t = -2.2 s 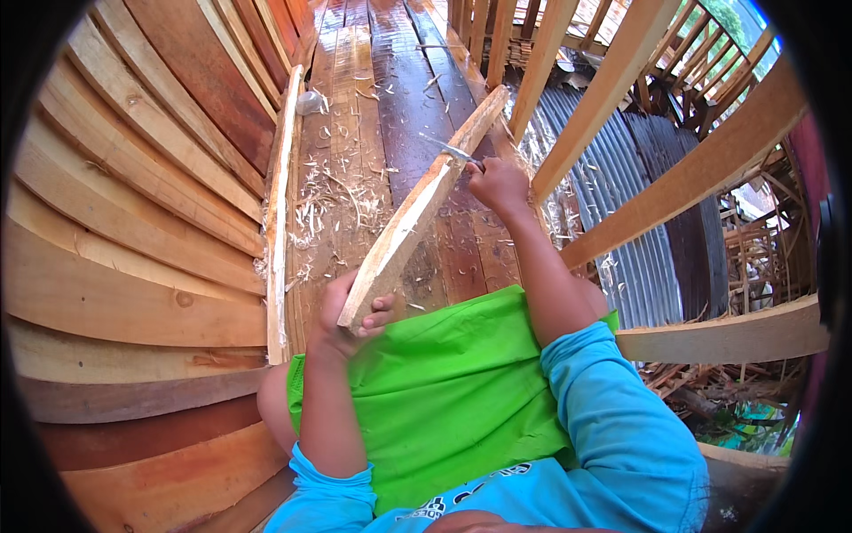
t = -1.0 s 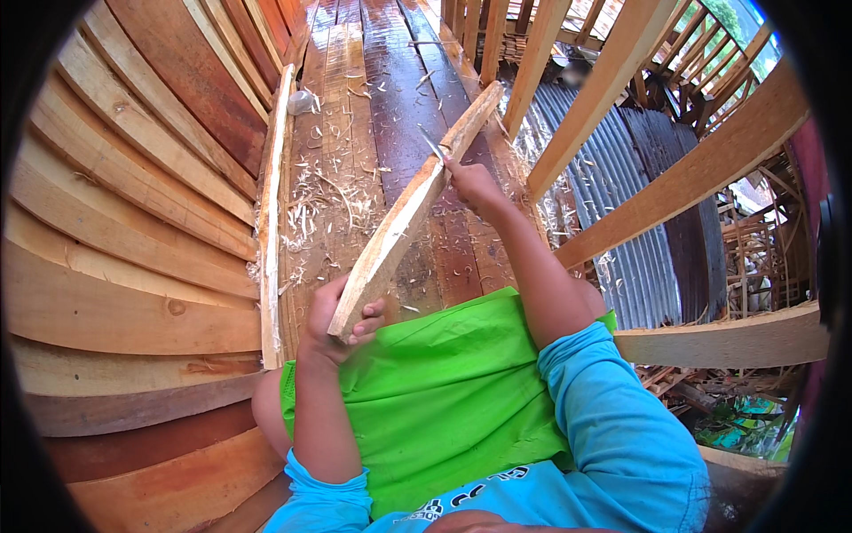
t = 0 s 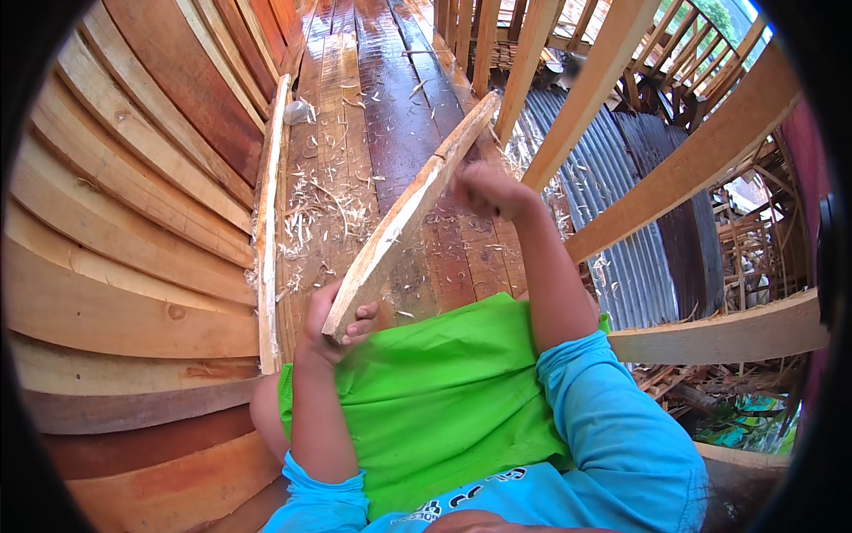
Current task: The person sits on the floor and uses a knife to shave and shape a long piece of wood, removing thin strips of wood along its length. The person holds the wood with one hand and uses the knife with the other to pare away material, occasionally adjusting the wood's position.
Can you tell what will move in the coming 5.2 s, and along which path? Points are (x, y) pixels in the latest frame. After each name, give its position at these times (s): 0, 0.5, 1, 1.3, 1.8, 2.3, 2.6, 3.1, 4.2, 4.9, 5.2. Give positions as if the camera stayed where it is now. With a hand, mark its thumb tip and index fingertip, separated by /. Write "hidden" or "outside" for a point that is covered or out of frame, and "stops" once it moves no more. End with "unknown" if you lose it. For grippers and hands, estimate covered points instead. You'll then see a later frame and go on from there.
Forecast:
long pale wooden stick: (407, 208) (404, 208) (399, 212) (394, 210) (390, 212) (394, 217) (394, 217) (399, 217) (395, 222) (401, 218) (404, 218)
steel knife with dark handle: (459, 180) (485, 151) (468, 153) (458, 156) (421, 189) (382, 245) (382, 243) (383, 241) (364, 315) (374, 271) (375, 268)
left hand: (350, 281)/(375, 278) (341, 278)/(370, 280) (339, 289)/(368, 297) (339, 285)/(367, 294) (343, 278)/(368, 287) (345, 281)/(369, 291) (346, 282)/(369, 291) (352, 283)/(373, 292) (358, 296)/(375, 297) (356, 290)/(376, 294) (359, 289)/(381, 290)
right hand: (452, 165)/(468, 196) (483, 158)/(478, 161) (469, 165)/(463, 168) (459, 167)/(455, 171) (424, 201)/(424, 193) (414, 260)/(411, 243) (414, 258)/(411, 243) (417, 257)/(415, 244) (387, 285)/(412, 304) (404, 245)/(421, 266) (402, 243)/(419, 265)

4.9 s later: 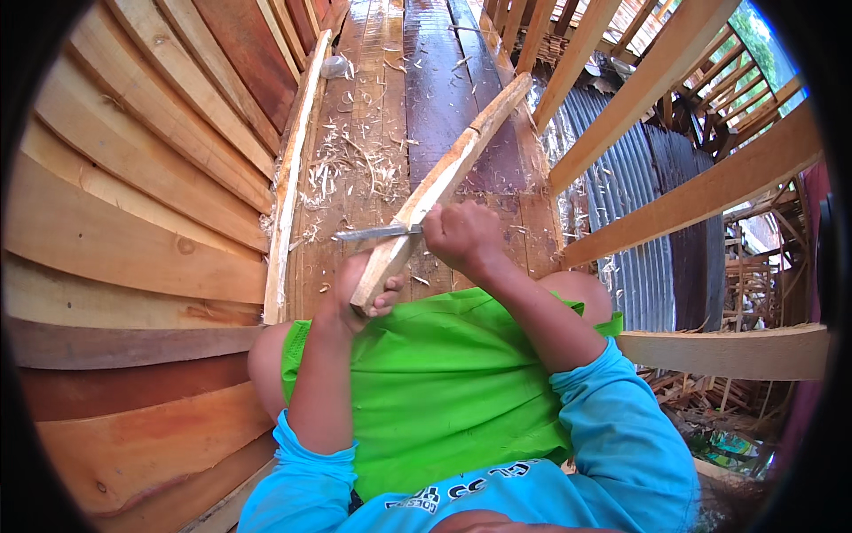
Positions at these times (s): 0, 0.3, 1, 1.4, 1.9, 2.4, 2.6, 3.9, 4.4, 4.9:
long pale wooden stick: (438, 181) (441, 182) (439, 184) (446, 184) (438, 186) (448, 192) (448, 198) (433, 186) stops
steel knife with dark handle: (402, 231) (404, 227) (408, 214) (435, 198) (448, 165) (460, 157) (467, 165) (402, 238) (415, 227) (408, 235)
left hand: (380, 246)/(401, 254) (384, 246)/(406, 251) (382, 242)/(404, 250) (393, 245)/(415, 249) (376, 237)/(397, 247) (390, 253)/(414, 251) (390, 259)/(416, 258) (387, 242)/(414, 257) (390, 251)/(417, 267) (388, 246)/(417, 264)
right hand: (437, 208)/(449, 233) (435, 206)/(448, 231) (443, 204)/(452, 226) (462, 186)/(477, 202) (465, 168)/(474, 199) (460, 168)/(481, 203) (451, 173)/(469, 201) (429, 224)/(454, 249) (444, 211)/(455, 234) (442, 213)/(455, 234)

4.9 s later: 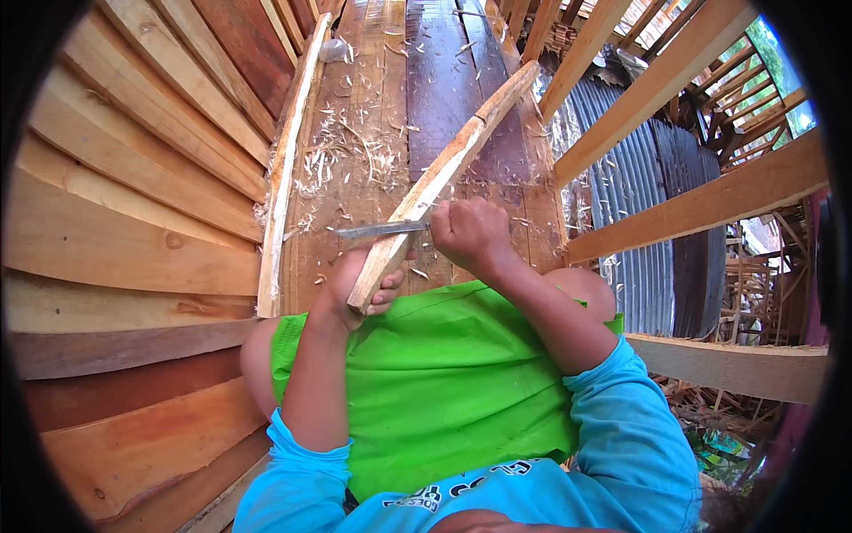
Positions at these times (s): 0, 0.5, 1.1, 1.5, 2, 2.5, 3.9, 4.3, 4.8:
long pale wooden stick: (437, 179) (441, 177) (453, 173) (449, 181) (440, 170) (437, 164) (440, 161) (441, 169) (442, 175)
steel knife with dark handle: (406, 227) (415, 213) (431, 204) (426, 214) (416, 204) (405, 200) (412, 195) (419, 204) (417, 211)
left hand: (384, 239)/(414, 259) (388, 241)/(420, 257) (395, 237)/(428, 251) (392, 248)/(427, 262) (387, 239)/(421, 252) (388, 230)/(418, 241) (390, 229)/(422, 242) (393, 242)/(421, 255) (387, 248)/(419, 261)
right hand: (442, 204)/(455, 227) (441, 207)/(455, 232) (457, 197)/(468, 219) (463, 201)/(468, 225) (451, 191)/(460, 221) (436, 197)/(448, 221) (443, 187)/(456, 217) (454, 188)/(464, 214) (454, 196)/(464, 220)

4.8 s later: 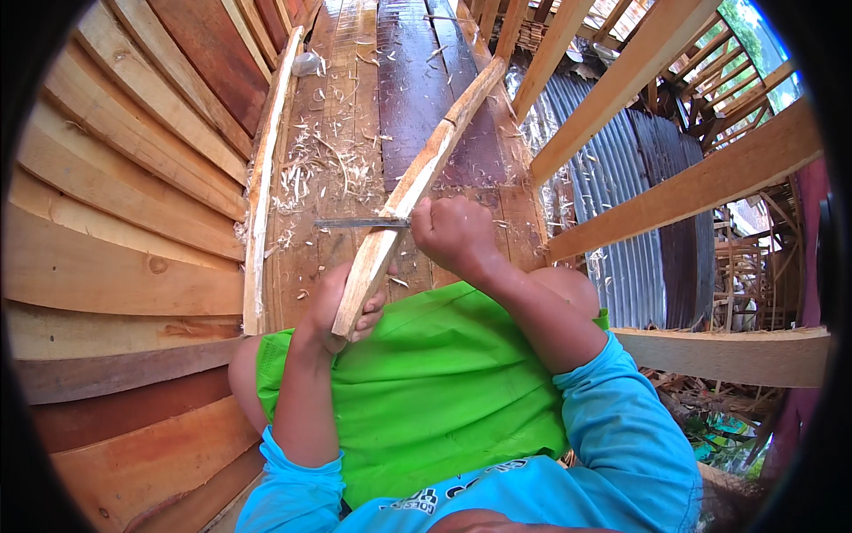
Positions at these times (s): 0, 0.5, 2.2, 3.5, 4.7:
steel knife with dark handle: (390, 223) (375, 226) (424, 156) (396, 201) (614, 23)
right hand: (425, 205)/(438, 228) (406, 217)/(424, 243) (442, 157)/(458, 186) (397, 218)/(434, 224) (591, 15)/(538, 39)

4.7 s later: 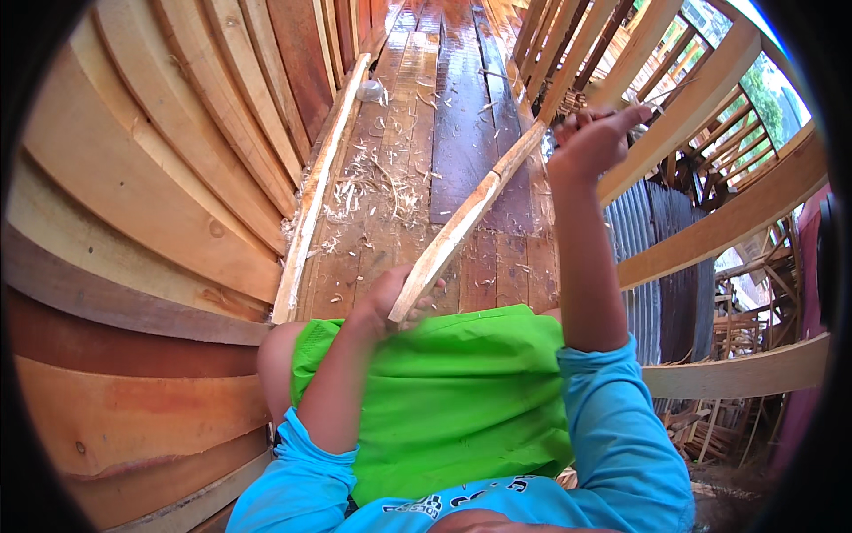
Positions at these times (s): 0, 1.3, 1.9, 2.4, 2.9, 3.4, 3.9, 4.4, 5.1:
steel knife with dark handle: (644, 112) (350, 96) (446, 266) (414, 296) (444, 249) (445, 243) (454, 242) (455, 235) (472, 219)
right hand: (629, 104)/(589, 117) (355, 104)/(379, 115) (459, 263)/(472, 284) (445, 271)/(454, 296) (468, 244)/(475, 269) (473, 242)/(478, 270) (474, 235)/(480, 259) (473, 232)/(479, 256) (493, 214)/(497, 243)

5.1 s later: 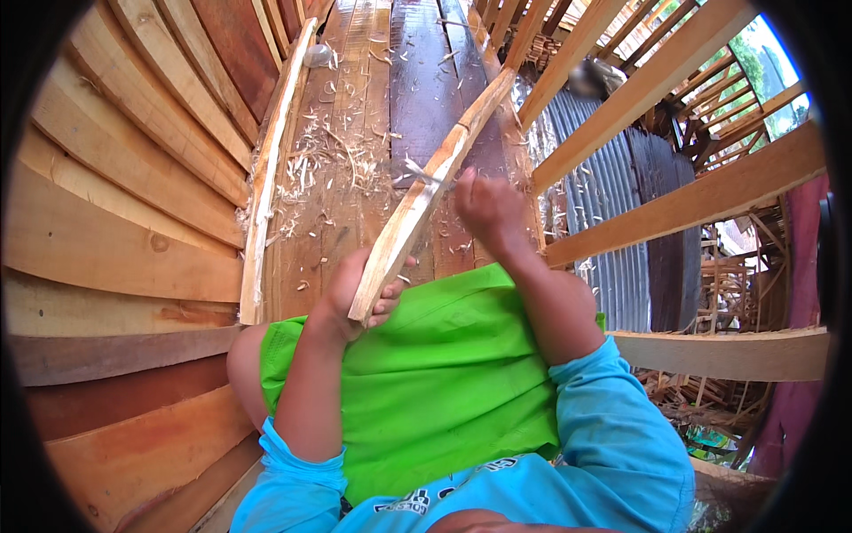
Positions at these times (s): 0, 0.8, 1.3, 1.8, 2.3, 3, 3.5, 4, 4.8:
steel knife with dark handle: (438, 183) (411, 201) (405, 210) (402, 214) (393, 223) (405, 208) (397, 209) (391, 213) (413, 205)
right hand: (462, 175)/(469, 206) (440, 195)/(454, 225) (443, 186)/(455, 216) (434, 197)/(448, 227) (435, 196)/(450, 225) (431, 202)/(443, 231) (429, 201)/(445, 229) (429, 197)/(442, 223) (432, 198)/(442, 222)

